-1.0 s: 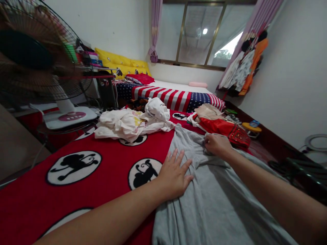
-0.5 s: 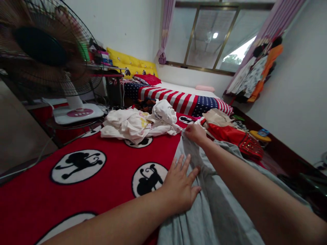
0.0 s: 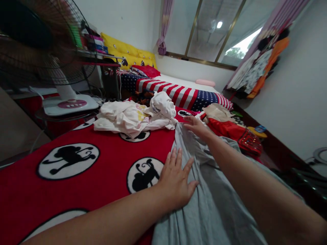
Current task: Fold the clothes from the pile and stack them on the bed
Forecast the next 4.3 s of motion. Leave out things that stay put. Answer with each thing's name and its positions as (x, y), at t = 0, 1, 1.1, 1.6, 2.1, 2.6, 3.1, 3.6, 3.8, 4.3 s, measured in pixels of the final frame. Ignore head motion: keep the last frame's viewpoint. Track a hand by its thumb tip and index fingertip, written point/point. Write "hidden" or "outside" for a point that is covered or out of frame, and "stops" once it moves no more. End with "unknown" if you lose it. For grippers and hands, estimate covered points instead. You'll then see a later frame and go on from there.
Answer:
grey shirt: (209, 191) (212, 234) (213, 232) (220, 215) (215, 222) (221, 236) (216, 233) (200, 221) (199, 204) (197, 194)
left hand: (200, 183)/(192, 158) (198, 182)/(195, 163) (200, 185)/(198, 167) (205, 202)/(207, 180) (205, 195)/(208, 175) (199, 176)/(202, 152) (209, 151)/(209, 149) (188, 138)/(190, 136) (185, 143)/(190, 140) (187, 146)/(194, 138)
right hand: (184, 125)/(184, 121) (224, 204)/(217, 203) (232, 204)/(224, 202) (279, 190)/(288, 195) (262, 150)/(266, 150) outside outside outside (243, 189)/(238, 188) (220, 140)/(217, 139)

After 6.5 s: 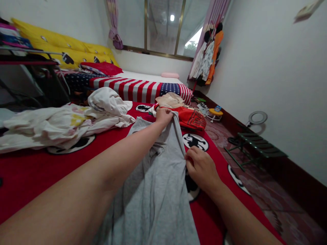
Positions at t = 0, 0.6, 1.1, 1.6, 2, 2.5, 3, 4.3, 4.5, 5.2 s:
grey shirt: (156, 177) (151, 184) (148, 201) (139, 225) (152, 166) (153, 151) (138, 233) (144, 224) (144, 225) (143, 229)
left hand: (174, 115)/(175, 114) (139, 141)/(143, 134) (108, 200)/(119, 188) outside (118, 149)/(123, 152) (133, 155)/(132, 136) unknown
right hand: (189, 159)/(185, 161) (188, 161)/(186, 162) (187, 160)/(185, 160) outside (176, 159)/(175, 160) (174, 162)/(175, 147) outside/(199, 244) (162, 193)/(155, 168) (148, 205)/(135, 199) (141, 218)/(128, 230)

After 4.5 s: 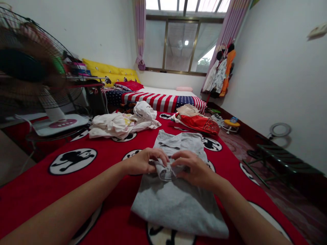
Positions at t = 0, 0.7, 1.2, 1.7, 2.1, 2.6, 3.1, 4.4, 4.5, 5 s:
grey shirt: (179, 180) (177, 182) (175, 182) (175, 181) (177, 182) (176, 181) (178, 171) (182, 156) (180, 161) (179, 159)
left hand: (160, 172)/(166, 168) (150, 178)/(158, 174) (159, 158)/(150, 152) (166, 148)/(167, 151) (170, 182)/(179, 160) (163, 178)/(175, 156) (152, 166)/(152, 165) (169, 129)/(166, 119) (167, 132)/(161, 124) (153, 175)/(156, 172)
right hand: (179, 174)/(172, 167) (176, 177)/(171, 179) (172, 179)/(171, 176) (180, 153)/(177, 151) (177, 155)/(175, 150) (183, 158)/(179, 152) (190, 136)/(189, 132) (199, 130)/(199, 124) (200, 136)/(201, 129) (202, 192)/(197, 188)

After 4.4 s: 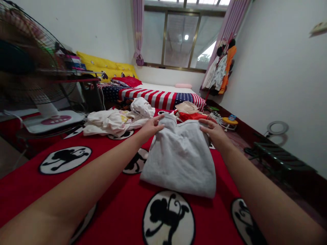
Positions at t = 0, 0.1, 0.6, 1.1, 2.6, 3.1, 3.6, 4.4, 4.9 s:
grey shirt: (180, 155) (178, 161) (177, 159) (180, 160) hidden (188, 85) (190, 97) (194, 115) (194, 115)
left hand: (167, 127)/(165, 117) (165, 130)/(159, 122) (150, 175)/(153, 172) (164, 142)/(164, 133) (151, 125)/(154, 126) (151, 126)/(153, 127) (155, 130)/(156, 128) (139, 124)/(141, 120) (112, 111)/(114, 109)
right hand: (198, 129)/(198, 123) (199, 134)/(200, 128) (200, 192)/(195, 189) (200, 143)/(201, 136) unknown

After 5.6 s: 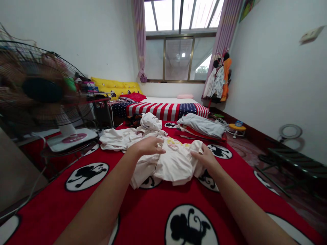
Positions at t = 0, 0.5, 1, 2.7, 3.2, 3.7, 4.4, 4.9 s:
cream shirt with yellow and pink lettering: (169, 161) (168, 152) (175, 145) (184, 155) (188, 148) (176, 162) (176, 162) (184, 190)
left hand: (165, 152)/(167, 143) (158, 130)/(157, 129) unknown
right hand: (190, 150)/(194, 144) (209, 140)/(211, 138) (217, 132)/(224, 119) (187, 155)/(187, 150) (258, 116)/(253, 120) (202, 146)/(203, 135) (202, 158)/(195, 158) (212, 148)/(202, 146)

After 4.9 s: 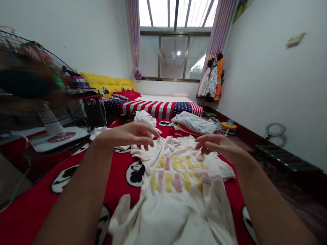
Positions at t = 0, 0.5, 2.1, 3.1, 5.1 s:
cream shirt with yellow and pink lettering: (176, 187) (174, 189) (173, 151) (176, 155) (181, 194)
left hand: (152, 145)/(159, 139) (157, 153)/(152, 153) unknown
right hand: (204, 145)/(195, 144) (178, 162)/(176, 157) (220, 123)/(218, 120) (192, 144)/(191, 143) (286, 123)/(260, 126)

